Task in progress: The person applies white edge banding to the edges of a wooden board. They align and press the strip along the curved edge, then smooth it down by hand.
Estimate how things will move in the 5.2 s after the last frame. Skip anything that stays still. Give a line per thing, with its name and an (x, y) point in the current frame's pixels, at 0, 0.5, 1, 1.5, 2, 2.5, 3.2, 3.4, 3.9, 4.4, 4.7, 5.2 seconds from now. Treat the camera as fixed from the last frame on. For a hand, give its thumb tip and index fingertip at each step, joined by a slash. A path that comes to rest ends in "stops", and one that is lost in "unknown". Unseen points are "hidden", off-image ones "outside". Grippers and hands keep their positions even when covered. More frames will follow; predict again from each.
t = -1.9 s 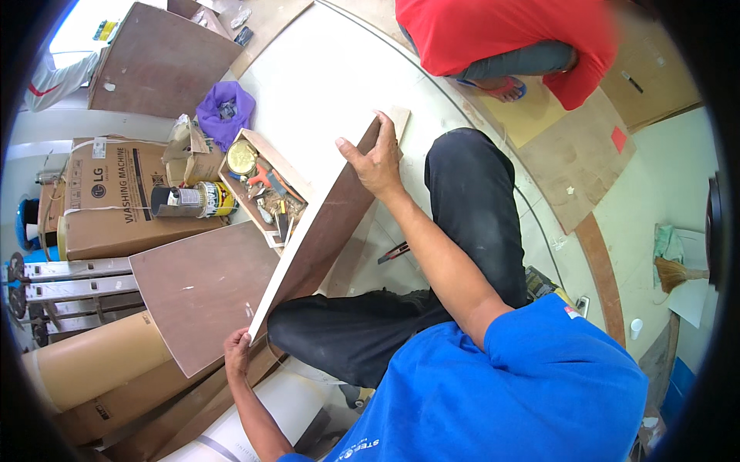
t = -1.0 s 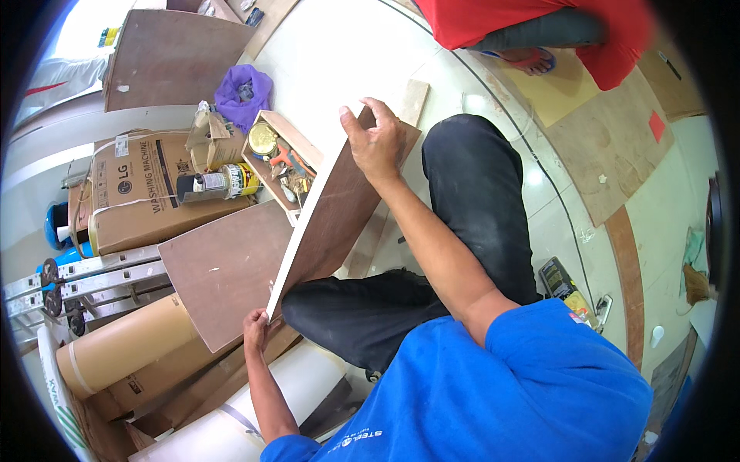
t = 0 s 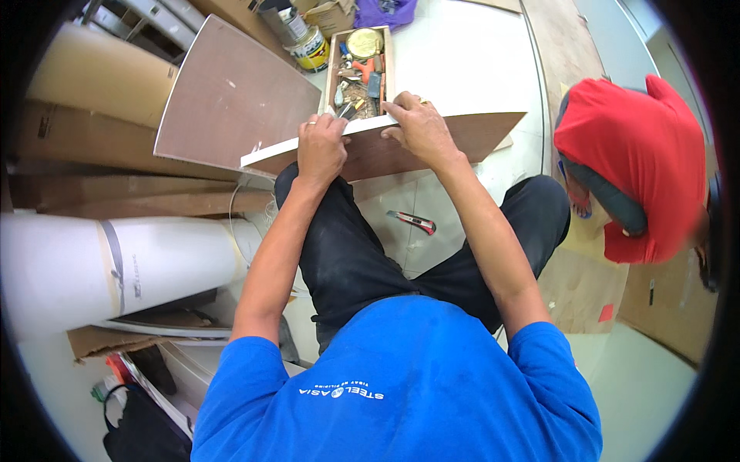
brown wooden board: (379, 150) (378, 147) (361, 157) (354, 152) (357, 149) (417, 141) (393, 138) (396, 148) (366, 135) (367, 125) (389, 137) (376, 148)
white edge banding strip: (370, 124) (369, 118) (372, 112) (353, 114) (362, 117) (384, 117) (375, 114) (368, 120) (365, 111) (364, 100) (367, 108) (373, 130)
left hand: (344, 138)/(345, 123) (349, 133)/(350, 114) (312, 148)/(316, 124) (264, 166)/(243, 146) (256, 142)/(261, 148) (294, 148)/(292, 127) (333, 154)/(316, 112) (391, 149)/(363, 106) (398, 124)/(395, 113) (388, 101)/(391, 97) (344, 127)/(348, 124) (347, 111)/(336, 120)
right hand: (387, 135)/(387, 108) (392, 125)/(392, 106) (348, 128)/(326, 112) (347, 127)/(328, 113) (360, 131)/(331, 116) (337, 138)/(330, 115) (465, 126)/(475, 78) (425, 142)/(421, 95) (413, 112)/(401, 91) (411, 105)/(407, 86) (416, 103)/(405, 88) (390, 135)/(390, 110)

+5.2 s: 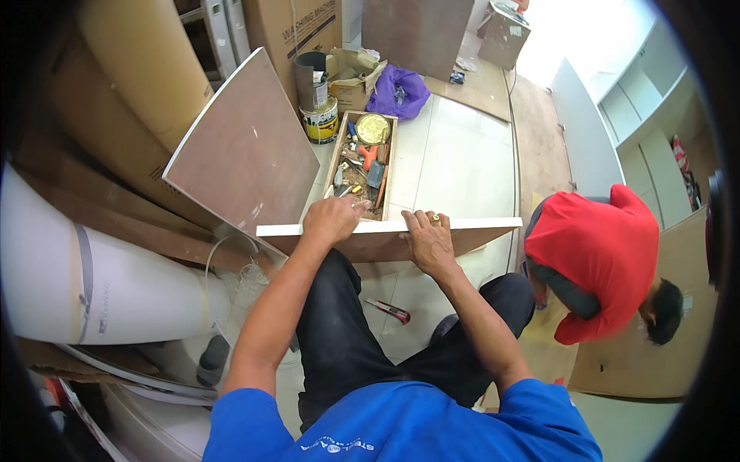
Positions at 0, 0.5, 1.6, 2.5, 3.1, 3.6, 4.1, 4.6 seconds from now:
brown wooden board: (387, 244) (390, 243) (387, 244) (379, 243) (373, 245) (376, 240) (375, 241) (402, 251)
white edge banding strip: (387, 226) (391, 224) (386, 226) (384, 223) (380, 219) (383, 214) (379, 212) (394, 217)
left hand: (370, 203)/(351, 207) (391, 197)/(371, 170) (329, 194)/(308, 175) (347, 193)/(327, 172) (299, 183)/(276, 160) (268, 186)/(267, 192) (264, 201)/(260, 207) (371, 221)/(364, 211)
right hand: (403, 235)/(407, 212) (402, 233)/(402, 218) (390, 211)/(397, 188) (399, 239)/(402, 217) (398, 239)/(404, 211) (403, 236)/(407, 210) (400, 233)/(400, 200) (392, 238)/(393, 190)

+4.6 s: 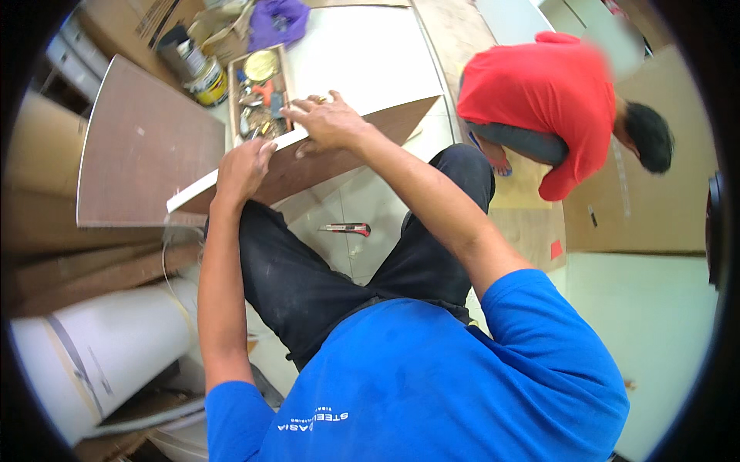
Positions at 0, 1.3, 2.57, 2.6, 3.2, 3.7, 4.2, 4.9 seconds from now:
brown wooden board: (318, 165) (332, 149) (325, 165) (328, 162) (332, 153) (327, 156) (339, 152) (325, 155)
white edge banding strip: (295, 135) (303, 130) (303, 151) (303, 149) (308, 141) stops
left hand: (271, 150)/(263, 144) (265, 161)/(253, 150) (269, 180)/(260, 169) (269, 179)/(259, 169) (271, 176)/(260, 165) stops
right hand: (302, 157)/(283, 110) (378, 77)/(385, 49) (350, 88)/(356, 59) (364, 81)/(371, 53) (345, 89)/(348, 60) (301, 98)/(304, 76) (381, 68)/(389, 44) (315, 105)/(320, 71)

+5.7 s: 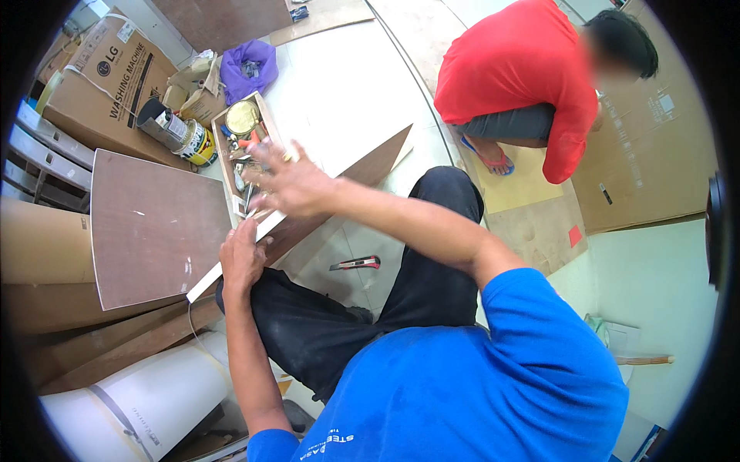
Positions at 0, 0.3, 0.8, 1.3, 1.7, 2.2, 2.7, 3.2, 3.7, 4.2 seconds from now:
brown wooden board: (308, 222) (315, 211) (322, 209) (321, 211) (316, 211) (318, 211) (318, 213) (329, 198) (320, 229) (320, 218)
white edge banding strip: (287, 204) (296, 202) (296, 205) (298, 204) (294, 207) (296, 206) (298, 200) (313, 182) (310, 205) (303, 204)
left hand: (266, 240)/(255, 227) (267, 242)/(255, 231) (269, 240)/(259, 227) (267, 243)/(256, 231) (271, 241)/(259, 229) (269, 240)/(258, 226) (260, 223)/(254, 211) (256, 198)/(252, 187) (269, 130)/(251, 113) (296, 228)/(279, 199)
right hand: (266, 196)/(257, 163) (304, 170)/(297, 133) (350, 111)/(345, 97) (313, 154)/(309, 121) (372, 143)/(372, 130) (381, 74)/(387, 76) (291, 170)/(295, 135) (377, 70)/(385, 56) (275, 149)/(256, 148) (438, 130)/(369, 114)

